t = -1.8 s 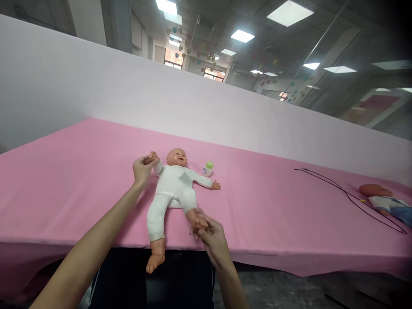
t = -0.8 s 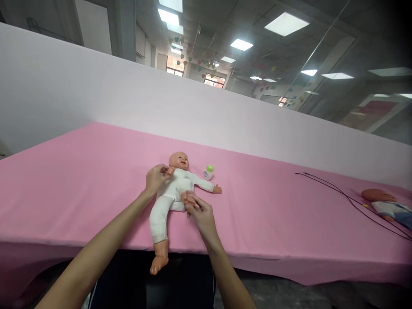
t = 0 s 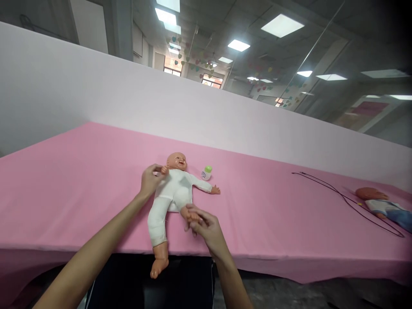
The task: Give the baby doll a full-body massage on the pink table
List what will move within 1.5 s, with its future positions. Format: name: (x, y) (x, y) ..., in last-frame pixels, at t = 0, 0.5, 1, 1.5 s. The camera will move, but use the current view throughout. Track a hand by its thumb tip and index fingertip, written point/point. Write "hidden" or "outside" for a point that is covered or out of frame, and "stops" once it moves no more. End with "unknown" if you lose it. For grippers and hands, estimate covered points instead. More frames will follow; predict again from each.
left hand: (167, 171)/(164, 171) (151, 166)/(149, 167) (169, 181)/(170, 178) (147, 165)/(147, 167)
right hand: (188, 220)/(186, 208) (191, 248)/(189, 232) (184, 195)/(184, 188) (191, 267)/(189, 248)

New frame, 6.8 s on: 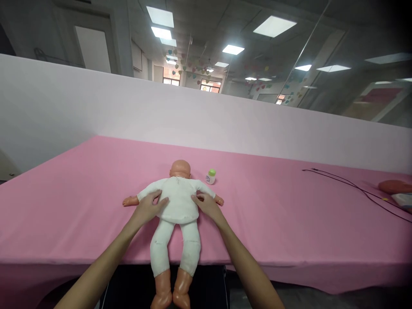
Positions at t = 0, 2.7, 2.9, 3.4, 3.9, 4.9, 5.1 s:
right hand: (192, 194)/(191, 198) (188, 182)/(186, 177) (184, 181)/(182, 180) (186, 182)/(185, 186) (185, 187)/(183, 190) (184, 193)/(182, 197) (184, 194)/(183, 197)

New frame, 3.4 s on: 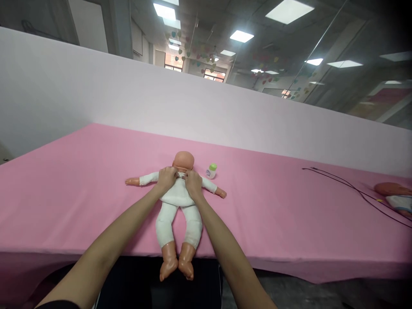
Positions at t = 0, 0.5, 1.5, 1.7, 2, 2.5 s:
left hand: (175, 173)/(174, 177) (177, 180)/(177, 185) (174, 185)/(173, 191) (173, 187)/(171, 191) (174, 192)/(172, 198) unknown
right hand: (186, 175)/(185, 179) (185, 181)/(183, 184) (184, 186)/(182, 191) (184, 187)/(182, 191) (183, 192)/(182, 195) (186, 200)/(183, 202)

